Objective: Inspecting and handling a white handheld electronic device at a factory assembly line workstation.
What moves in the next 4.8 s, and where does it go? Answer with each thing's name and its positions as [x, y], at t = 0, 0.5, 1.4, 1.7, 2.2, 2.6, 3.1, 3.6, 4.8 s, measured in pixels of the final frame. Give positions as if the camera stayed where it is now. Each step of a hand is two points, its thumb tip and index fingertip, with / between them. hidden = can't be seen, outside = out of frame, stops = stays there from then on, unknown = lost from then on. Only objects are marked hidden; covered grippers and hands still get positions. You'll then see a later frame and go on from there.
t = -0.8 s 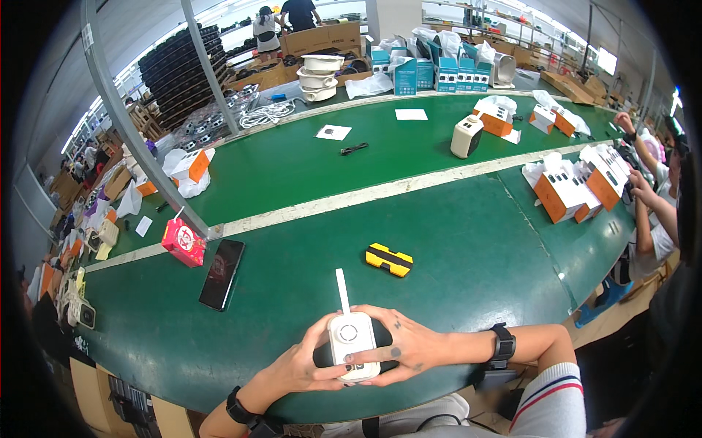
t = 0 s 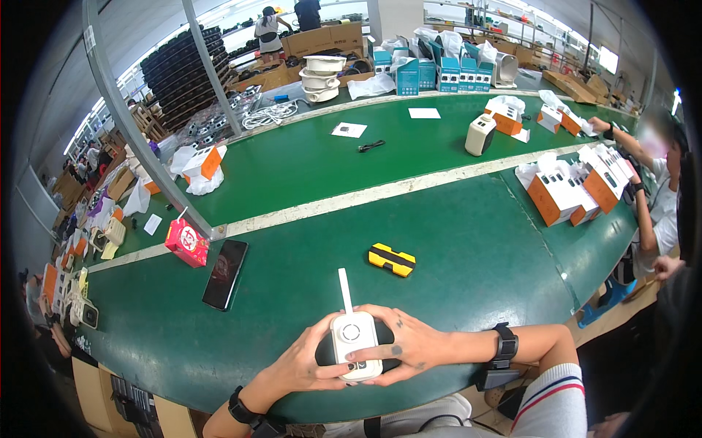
white handheld electronic device with strap: [355, 346] [354, 346] [359, 349] [367, 349] [371, 345] [372, 346] [375, 344] [376, 343] [349, 346]
left hand: [346, 385]/[348, 368] [345, 385]/[342, 367] [355, 388]/[352, 369] [361, 390]/[355, 372] [361, 387]/[366, 372] [361, 387]/[364, 372] [367, 382]/[378, 368] [369, 385]/[380, 369] [346, 389]/[337, 363]

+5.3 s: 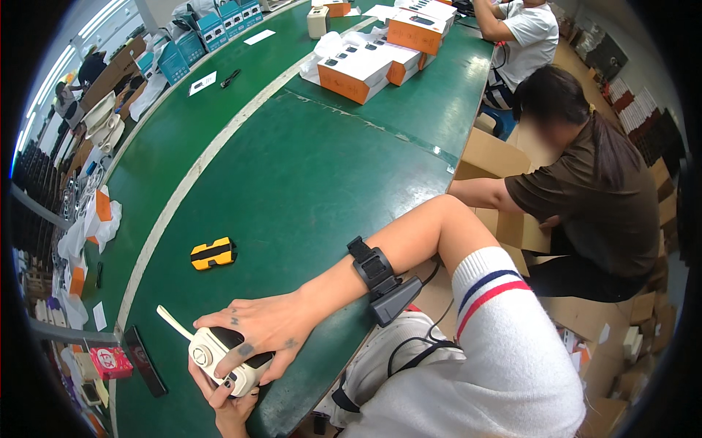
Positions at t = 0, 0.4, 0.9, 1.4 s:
white handheld electronic device with strap: [222, 361] [225, 360] [236, 353] [237, 351]
left hand: [258, 391]/[225, 380] [265, 384]/[233, 379] [272, 383]/[251, 375] [270, 380]/[214, 360]
right hand: [270, 379]/[226, 379] [273, 379]/[226, 376] [279, 371]/[224, 360] [286, 371]/[260, 362]

